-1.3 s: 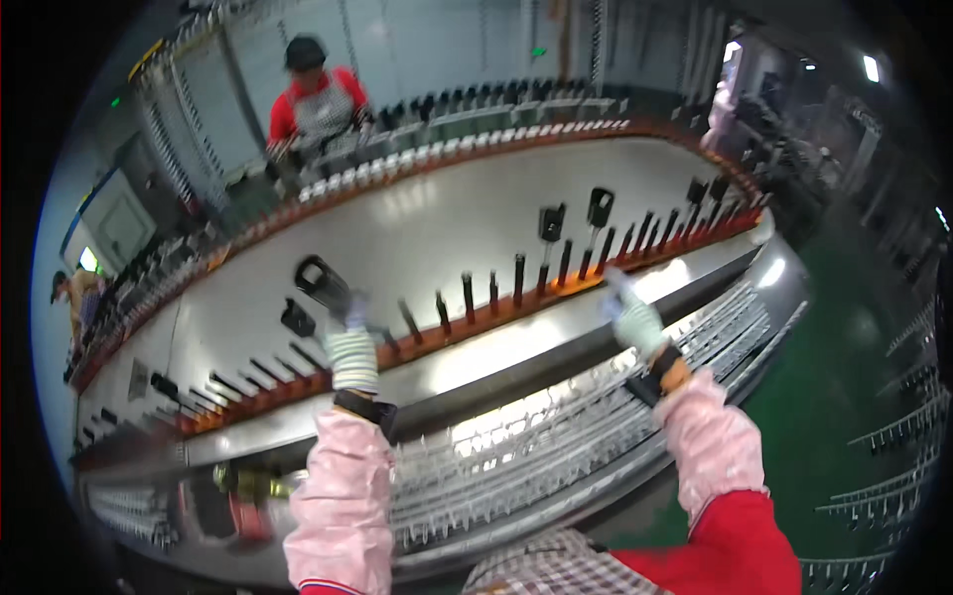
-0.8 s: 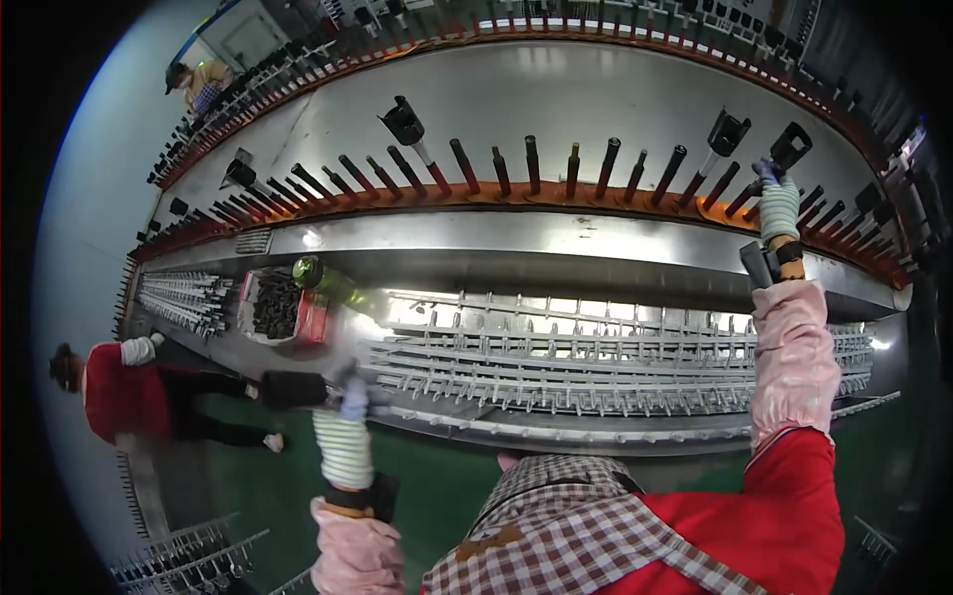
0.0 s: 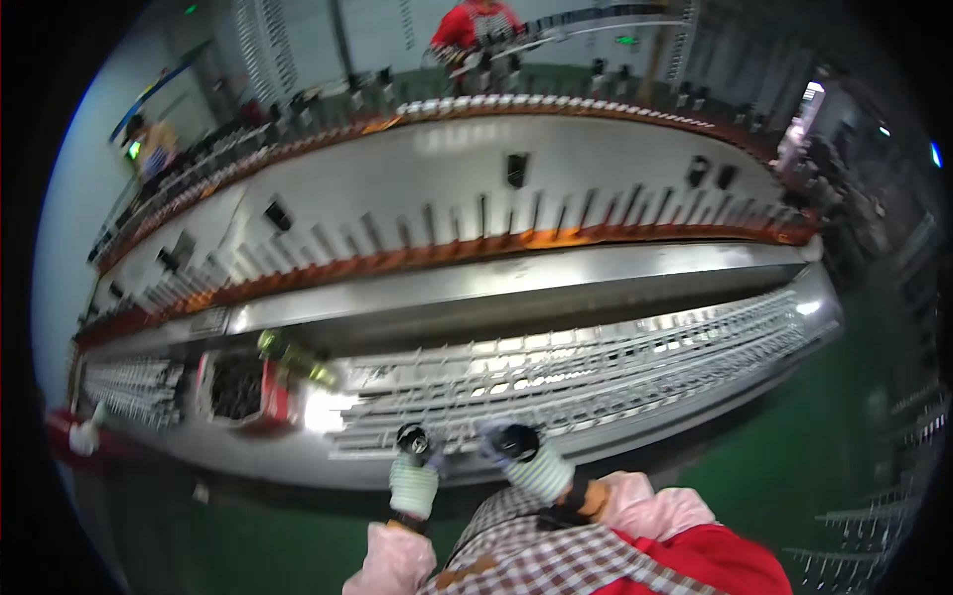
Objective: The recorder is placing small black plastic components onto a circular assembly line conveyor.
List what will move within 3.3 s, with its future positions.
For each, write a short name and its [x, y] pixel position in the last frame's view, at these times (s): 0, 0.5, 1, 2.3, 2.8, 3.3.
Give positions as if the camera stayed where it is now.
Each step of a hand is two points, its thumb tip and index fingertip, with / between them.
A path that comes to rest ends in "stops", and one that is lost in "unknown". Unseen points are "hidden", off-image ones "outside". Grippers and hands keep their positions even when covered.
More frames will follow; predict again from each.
black plastic cup-shaped component: [412, 439] [399, 435] [400, 444] [390, 446] [392, 432] [398, 428]
black plastic cup-shaped component: [518, 442] [471, 431] [473, 442] [461, 445] [465, 427] [469, 424]
black plastic cup-shaped component: hidden [795, 191] [795, 191] [693, 334] [590, 431] [562, 425]
black plastic cup-shaped component: [725, 176] [725, 176] [725, 176] [746, 350] [616, 470] [678, 420]
long white pronged rack: [596, 421] [627, 421] [668, 405] [649, 403] [637, 420] [679, 415]
left hand: [427, 457]/[418, 454] [429, 445]/[422, 442] [444, 452]/[432, 451] [430, 452]/[425, 448] [434, 438]/[428, 436] [423, 443]/[420, 442]
right hand: [482, 453]/[476, 437] [517, 416]/[505, 400] [629, 210]/[640, 196] [640, 337]/[629, 337] [550, 437]/[544, 422] [583, 418]/[579, 414]

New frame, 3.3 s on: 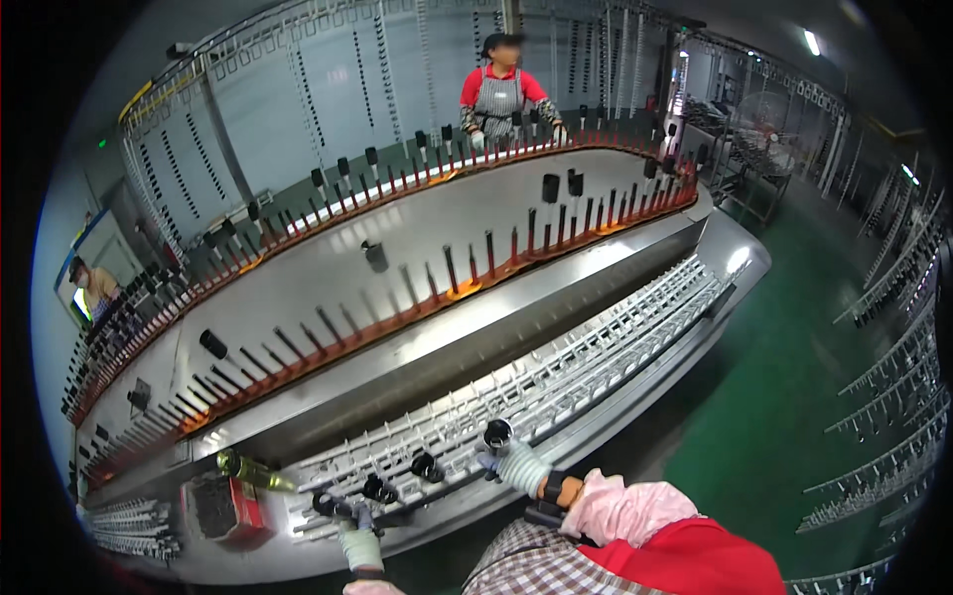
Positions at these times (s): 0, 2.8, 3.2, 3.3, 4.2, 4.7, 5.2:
black plastic cup-shaped component: [328, 504] [342, 511] [344, 511] [345, 507] [390, 488] [402, 477] [373, 518]
black plastic cup-shaped component: [378, 488] [382, 495] [384, 496] [385, 491] [421, 481] [430, 475] [399, 513]
black plastic cup-shaped component: [426, 467] [463, 458] [465, 465] [469, 463] [505, 435] [502, 430] [472, 469]
black plastic cup-shaped component: [497, 434] [503, 428] [505, 436] [510, 434] [524, 431] [518, 434] [484, 471]
black plastic cup-shaped component: hidden [533, 409] [523, 421] [525, 418] [526, 445] [522, 455] [493, 482]
black plastic cup-shaped component: hidden [579, 431] [594, 423] [596, 386] [564, 424] [560, 439] [533, 458]
black plastic cup-shaped component: hidden [653, 185] [653, 185] [653, 185] [602, 190] [672, 202] [692, 218]
black plastic cup-shaped component: hidden hidden [703, 171] [703, 171] [703, 171] [703, 171] [660, 219]
long white pronged rack: [551, 428] [577, 406] [592, 409] [600, 406] [645, 367] [641, 372] [617, 381]
left hand: [352, 513]/[350, 514] [503, 450]/[492, 449] [507, 448]/[497, 453] [505, 451]/[493, 457] [515, 470]/[512, 481] [515, 467]/[507, 466] [481, 480]/[480, 481]
right hand: [471, 458]/[470, 456] [552, 412]/[545, 416] [579, 406]/[565, 403] [574, 406]/[568, 403] [541, 241]/[540, 234] [639, 209]/[638, 206] [630, 261]/[616, 261]

